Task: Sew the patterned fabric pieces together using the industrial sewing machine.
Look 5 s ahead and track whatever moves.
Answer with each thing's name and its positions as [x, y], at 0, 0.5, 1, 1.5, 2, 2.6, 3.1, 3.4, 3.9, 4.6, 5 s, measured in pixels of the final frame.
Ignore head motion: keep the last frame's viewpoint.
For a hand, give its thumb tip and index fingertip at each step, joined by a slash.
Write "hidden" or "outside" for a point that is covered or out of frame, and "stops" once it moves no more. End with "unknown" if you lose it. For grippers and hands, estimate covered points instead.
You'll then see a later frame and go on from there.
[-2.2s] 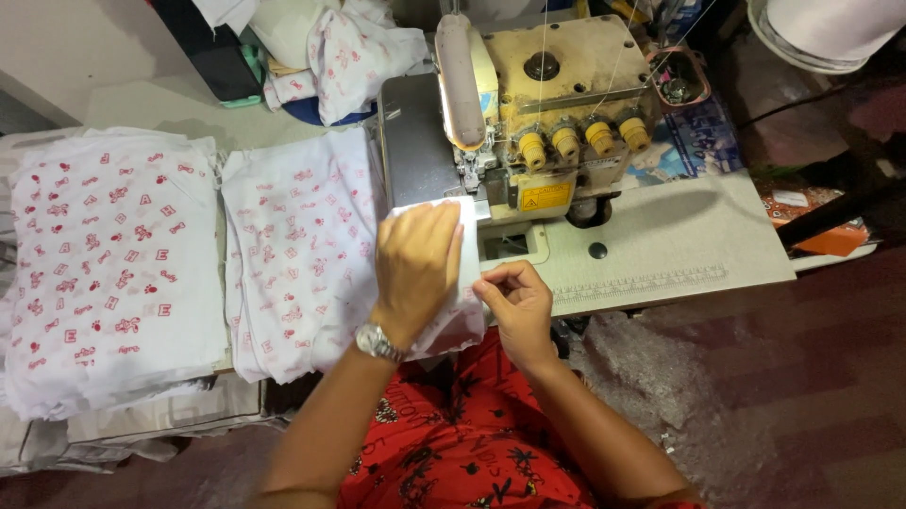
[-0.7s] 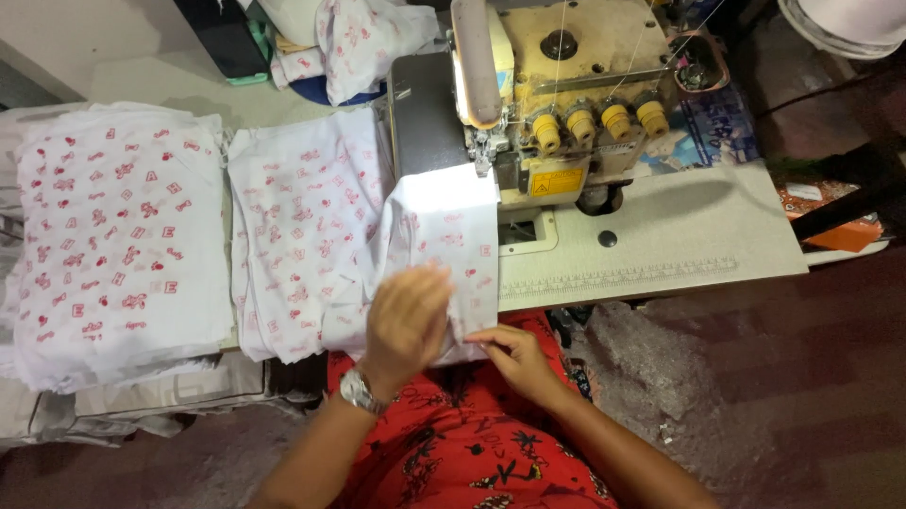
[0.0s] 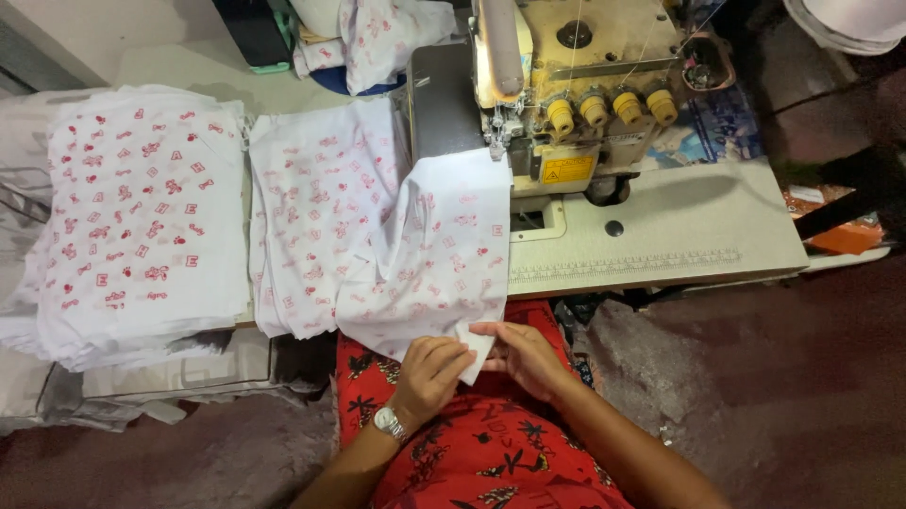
left hand: [465, 358]/[469, 350] [405, 267]/[407, 261] [401, 246]/[398, 248] [394, 244]/[395, 241] [458, 354]/[457, 355] [517, 393]/[505, 393] [515, 390]/[504, 391] [518, 390]/[506, 392] [514, 387]/[502, 390] [468, 377]/[471, 380] [429, 305]/[434, 303]
right hand: [494, 328]/[472, 329] [480, 302]/[483, 299] [476, 298]/[479, 298] [477, 299]/[479, 298] [505, 297]/[493, 286] [499, 298]/[512, 286] [501, 301]/[513, 289] [499, 305]/[508, 294] [510, 302]/[518, 297] [514, 296]/[500, 297] [502, 305]/[500, 298]

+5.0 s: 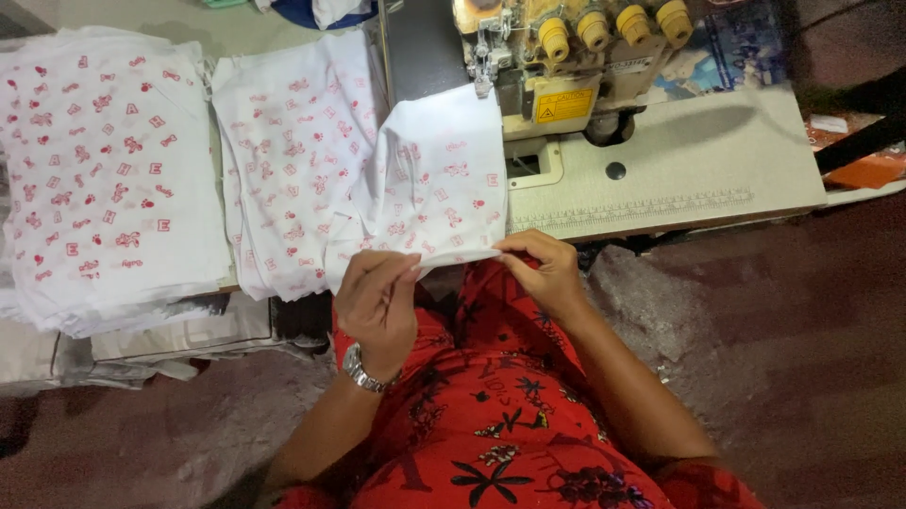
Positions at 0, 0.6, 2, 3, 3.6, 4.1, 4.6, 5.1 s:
white fabric piece with red print: [432, 201] [446, 180] [452, 168] [453, 158] [450, 123] [445, 87] [437, 60] [429, 50]
left hand: [411, 259]/[417, 257] [427, 130]/[424, 134] [441, 112]/[442, 107] [441, 100]/[436, 92] [438, 74]/[431, 78] [435, 81]/[430, 56] [431, 65]/[423, 36] [420, 46]/[409, 21]
right hand: [495, 255]/[493, 248] [493, 252]/[494, 245] [501, 247]/[500, 241] [501, 236]/[503, 231] [496, 197]/[497, 192] [496, 162]/[497, 159] [495, 127]/[498, 123] [496, 106]/[489, 94]

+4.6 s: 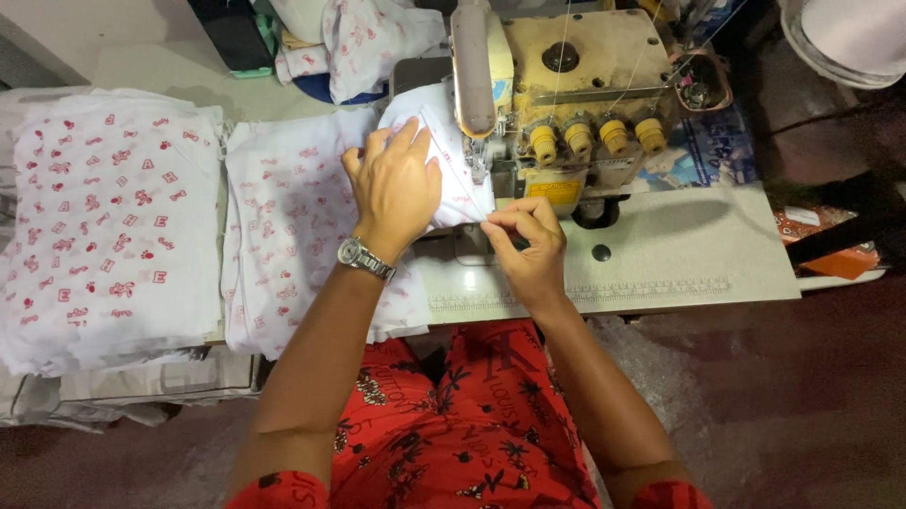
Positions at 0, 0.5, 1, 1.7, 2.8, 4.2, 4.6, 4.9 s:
white fabric piece with red print: [436, 158] [430, 148] [426, 139] [413, 145] [450, 281] [408, 312] [377, 320] [390, 280]
left hand: [431, 159]/[425, 134] [422, 141]/[414, 118] [417, 132]/[402, 108] [395, 113]/[385, 108] [424, 284]/[417, 275] [381, 245]/[419, 224] [264, 326]/[268, 274] [227, 211]/[242, 175]
right hand: [486, 222]/[489, 218] [488, 203]/[482, 193] [489, 228]/[491, 204] [484, 269]/[481, 256] [482, 225]/[482, 229] [416, 282]/[428, 203] [472, 310]/[458, 288] [507, 205]/[521, 204]

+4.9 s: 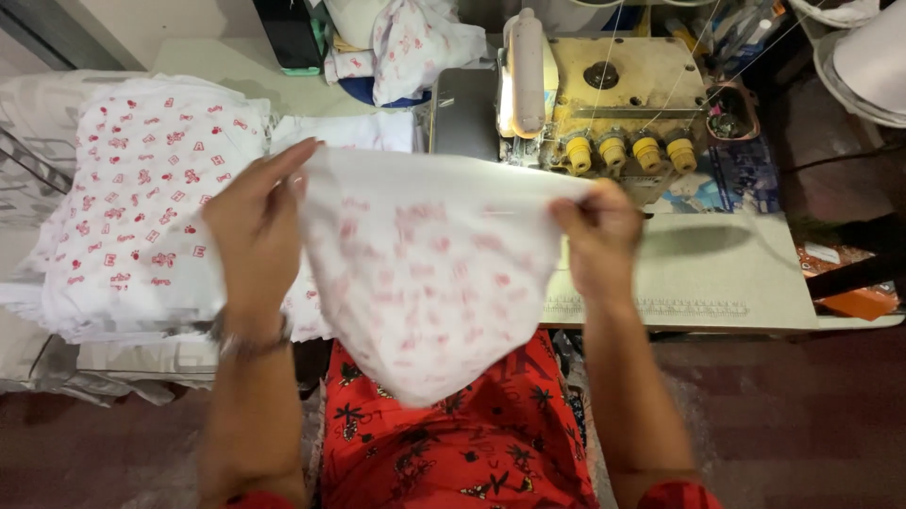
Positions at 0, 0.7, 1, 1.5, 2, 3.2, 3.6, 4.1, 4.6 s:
white fabric piece with red print: [432, 262] [446, 269] [448, 264] [446, 268] [444, 268] [446, 251] stops
left hand: [294, 182]/[313, 149] [505, 220]/[494, 193] [498, 189]/[494, 190] [478, 194]/[492, 189] [486, 216]/[487, 201] [486, 164]/[482, 153] [488, 151]/[479, 144] [488, 160]/[485, 147] [481, 160]/[480, 152]
right hand: [545, 204]/[559, 203] [501, 207]/[508, 203] [501, 206]/[523, 205] [496, 207]/[520, 195] [495, 208]/[502, 209] [493, 253]/[509, 258] [507, 248]/[512, 251] [502, 250]/[512, 251] [499, 249]/[512, 243]

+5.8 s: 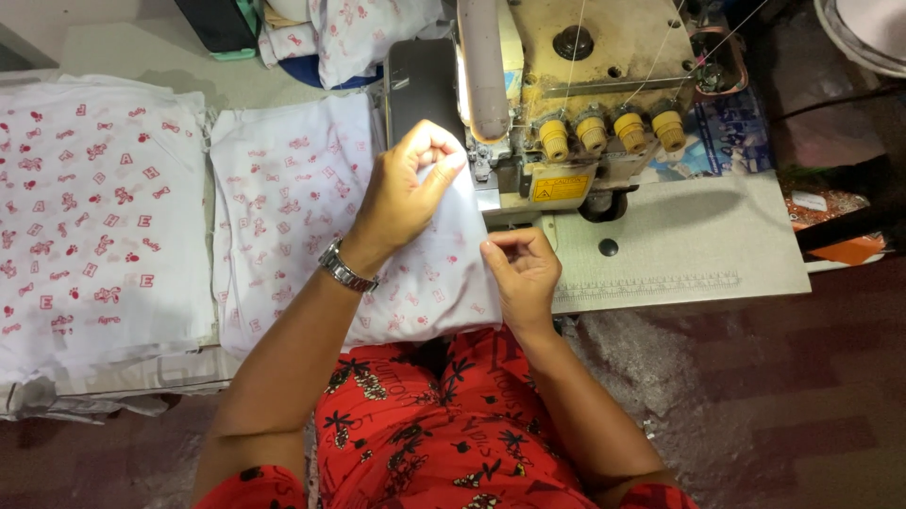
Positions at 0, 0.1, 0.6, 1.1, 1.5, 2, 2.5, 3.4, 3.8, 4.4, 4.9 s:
left hand: [460, 157]/[458, 159] [463, 163]/[460, 162] [464, 167]/[464, 167] [475, 179]/[462, 179] [485, 219]/[477, 194] [510, 215]/[504, 180] [509, 214]/[501, 177] [479, 415]/[472, 384] [460, 377]/[466, 372] [384, 288]/[388, 273] [384, 276]/[382, 268]
right hand: [484, 242]/[498, 238] [482, 253]/[499, 241] [476, 261]/[495, 246] [480, 277]/[495, 267] [482, 283]/[497, 275] [499, 268]/[514, 263] [500, 266]/[510, 260] [474, 353]/[457, 351] [483, 345]/[464, 339] [470, 343]/[474, 356] [470, 341]/[472, 352]

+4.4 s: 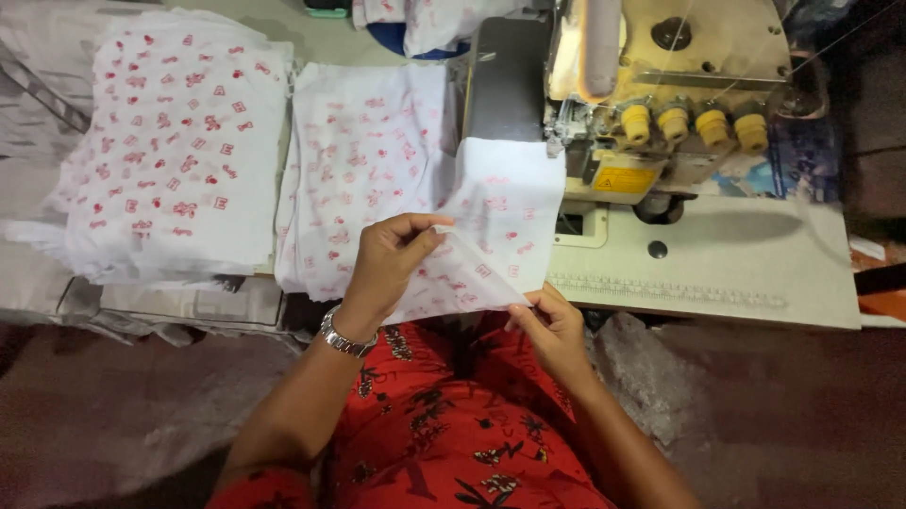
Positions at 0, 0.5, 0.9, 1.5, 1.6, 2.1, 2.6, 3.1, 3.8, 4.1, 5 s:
white fabric piece with red print: [481, 233] [484, 230] [485, 229] [470, 255] [470, 254] [468, 250] [471, 251] [490, 238] [512, 228] [509, 225] [506, 219]
left hand: [445, 233]/[450, 220] [450, 219]/[447, 213] [451, 220]/[448, 219] [519, 392]/[510, 391] [522, 386]/[506, 386] [517, 376]/[505, 379] [509, 385]/[500, 385] [443, 278]/[448, 283] [530, 201]/[532, 202] [517, 177]/[517, 177] [510, 168]/[511, 166]
right hand: [510, 306]/[511, 320] [510, 304]/[509, 316] [510, 303]/[509, 314] [529, 290]/[529, 281] [531, 287]/[545, 271] [532, 287]/[560, 269] [533, 288]/[555, 283] [532, 300]/[530, 295] [528, 304]/[533, 300] stops

